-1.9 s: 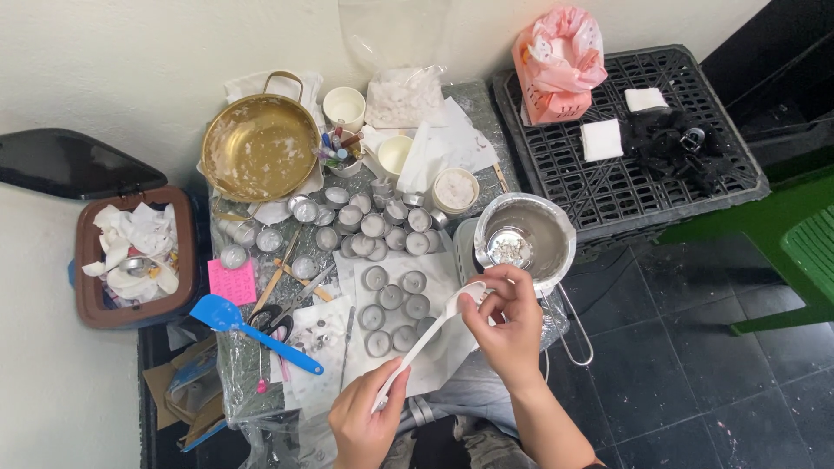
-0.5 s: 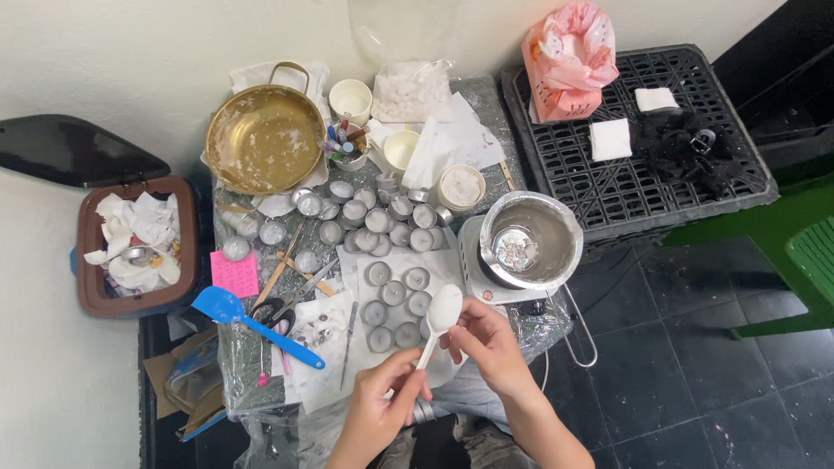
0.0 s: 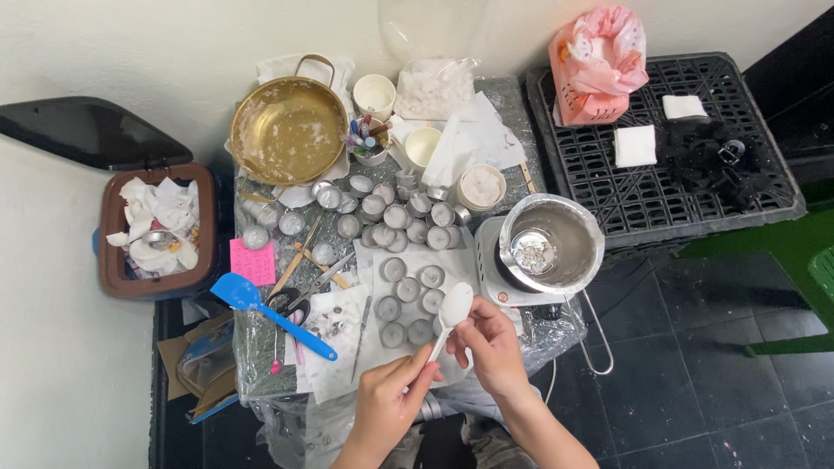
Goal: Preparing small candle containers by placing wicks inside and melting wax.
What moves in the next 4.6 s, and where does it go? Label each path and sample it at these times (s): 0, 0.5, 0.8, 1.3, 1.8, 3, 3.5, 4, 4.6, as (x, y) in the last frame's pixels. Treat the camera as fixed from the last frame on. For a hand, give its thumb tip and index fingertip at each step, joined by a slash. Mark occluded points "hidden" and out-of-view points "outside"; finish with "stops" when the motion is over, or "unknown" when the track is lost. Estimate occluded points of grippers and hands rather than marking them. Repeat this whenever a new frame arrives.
white plastic spoon: (447, 327) (448, 327) (415, 323) (309, 344) (311, 349) (396, 331) (401, 334) (397, 336) (401, 341)
thin metal spatula tool: (360, 339) (360, 339) (360, 339) (352, 360) (357, 340) (421, 344) stops
left hand: (433, 367)/(434, 342) (436, 368)/(430, 346) (408, 363)/(405, 347) (323, 366)/(316, 335) (311, 348)/(322, 350) (401, 345)/(415, 321) (407, 348)/(417, 334) (402, 347)/(411, 332) (413, 351)/(416, 339)
right hand: (459, 321)/(451, 317) (459, 320)/(453, 310) (439, 320)/(431, 302) (364, 347)/(349, 341) (370, 345)/(360, 334) (426, 343)/(427, 336) stops

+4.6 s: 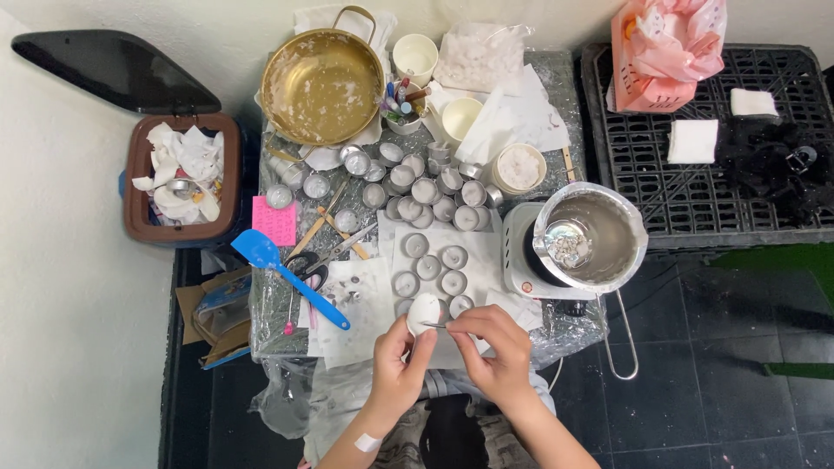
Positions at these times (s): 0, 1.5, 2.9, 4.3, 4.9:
white plastic spoon: (421, 320) (423, 314) (416, 303) (402, 309) (409, 316)
thin metal spatula tool: (448, 327) (441, 323) (451, 314) (426, 315) (433, 313)
left hand: (433, 332)/(437, 320) (424, 325)/(419, 313) (417, 311)/(407, 309) (396, 310)/(414, 286) (421, 314)/(422, 305)
right hand: (452, 330)/(453, 323) (452, 331)/(448, 321) (453, 320)/(457, 315) (437, 326)/(430, 314) (443, 322)/(438, 313)

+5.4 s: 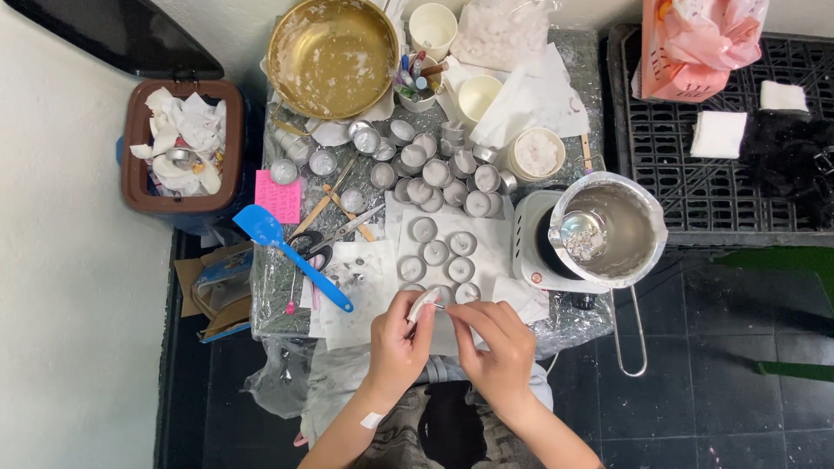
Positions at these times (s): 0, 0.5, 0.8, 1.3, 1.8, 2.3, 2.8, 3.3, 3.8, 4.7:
white plastic spoon: (418, 309) (417, 309) (413, 311) (416, 317) (411, 311) (402, 296) (418, 309) stops
thin metal spatula tool: (448, 309) (447, 308) (444, 312) (447, 311) (443, 307) (459, 303) (440, 316) (433, 318) (440, 311) (451, 307)
left hand: (431, 306)/(428, 302) (429, 304)/(424, 313) (424, 312)/(428, 306) (428, 313)/(421, 318) (428, 308)/(435, 311) (409, 298)/(424, 300) (415, 323)/(433, 299) (414, 325)/(438, 296) (415, 317)/(437, 297) (418, 319)/(437, 310)
right hand: (456, 317)/(453, 307) (460, 315)/(453, 304) (456, 319)/(452, 309) (460, 318)/(453, 309) (460, 310)/(453, 303) (458, 307)/(459, 294) (445, 305)/(431, 288) (442, 310)/(440, 297) (439, 311)/(434, 290) (451, 305)/(448, 293)

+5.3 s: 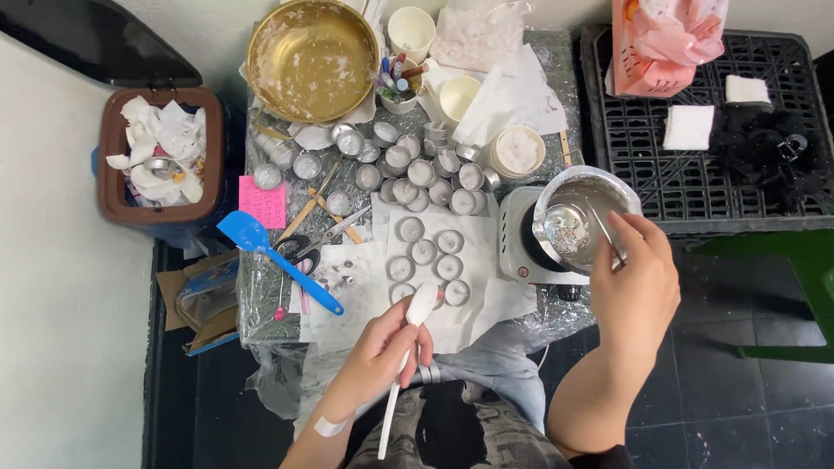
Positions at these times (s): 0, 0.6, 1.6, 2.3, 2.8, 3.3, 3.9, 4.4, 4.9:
white plastic spoon: (414, 326) (426, 312) (424, 310) (419, 315) (419, 313) (418, 319) (415, 320) (427, 339) (427, 340)
thin metal spatula tool: (607, 236) (451, 316) (455, 311) (453, 313) (454, 311) (456, 312) (471, 306) (451, 304) (446, 304)
left hand: (416, 326)/(438, 295) (428, 326)/(438, 291) (436, 313)/(438, 297) (429, 313)/(436, 302) (434, 309)/(434, 300) (431, 309)/(430, 303) (438, 307)/(439, 297) (445, 333)/(449, 300) (440, 333)/(454, 305)
right hand: (608, 237)/(613, 215) (462, 324)/(458, 313) (468, 320)/(466, 310) (464, 319)/(462, 310) (466, 318)/(465, 310) (467, 318)/(464, 310) (477, 311)/(477, 303) (447, 307)/(445, 291) (444, 306)/(449, 294)

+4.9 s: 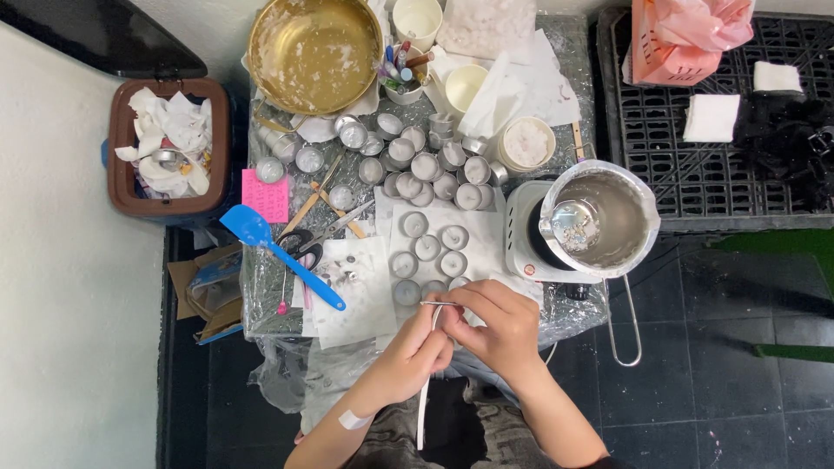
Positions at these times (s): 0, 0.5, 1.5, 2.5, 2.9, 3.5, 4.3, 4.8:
white plastic spoon: (430, 339) (432, 339) (433, 344) (444, 326) (449, 319) stops
thin metal spatula tool: (448, 304) (455, 301) (459, 309) (634, 240) (481, 311) stops
left hand: (443, 331)/(458, 302) (444, 334)/(457, 309) (438, 324)/(453, 299) (440, 323)/(456, 283) (445, 318)/(457, 281) (448, 324)/(456, 286) (449, 326)/(455, 285) (450, 323)/(462, 295)
right hand: (447, 305)/(451, 294) (453, 303)/(449, 292) (453, 310)/(452, 298) (606, 241)/(625, 245) (458, 317)/(461, 299) (456, 323)/(456, 312) (454, 319)/(456, 307) (457, 315)/(461, 308)

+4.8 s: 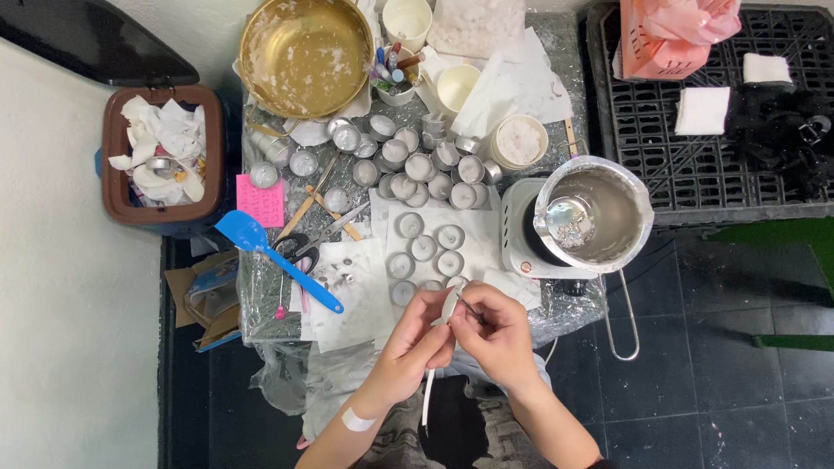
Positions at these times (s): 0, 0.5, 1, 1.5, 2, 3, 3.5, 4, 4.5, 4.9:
white plastic spoon: (444, 319) (433, 329) (431, 330) (430, 325) (433, 322) (579, 213) (489, 267) (542, 262) (582, 238) (592, 213)
thin metal spatula tool: (472, 310) (511, 309) (634, 232) (644, 222) (652, 253) (666, 258) (764, 336) (675, 304) (696, 303) (706, 302)
left hand: (446, 327)/(458, 298) (427, 313)/(448, 303) (422, 317)/(453, 299) (423, 319)/(447, 326) (427, 321)/(453, 305) (557, 227)/(585, 190) (514, 287)/(505, 289) (588, 299)/(555, 297) (611, 263)/(578, 274) (589, 239)/(600, 209)
right hand: (453, 318)/(457, 311) (484, 306)/(493, 300) (610, 228)/(628, 221) (644, 227)/(637, 217) (631, 243)/(639, 261) (636, 242)/(631, 228) (792, 328)/(792, 286) (680, 291)/(671, 250) (705, 293)/(672, 287) (696, 288)/(695, 275)

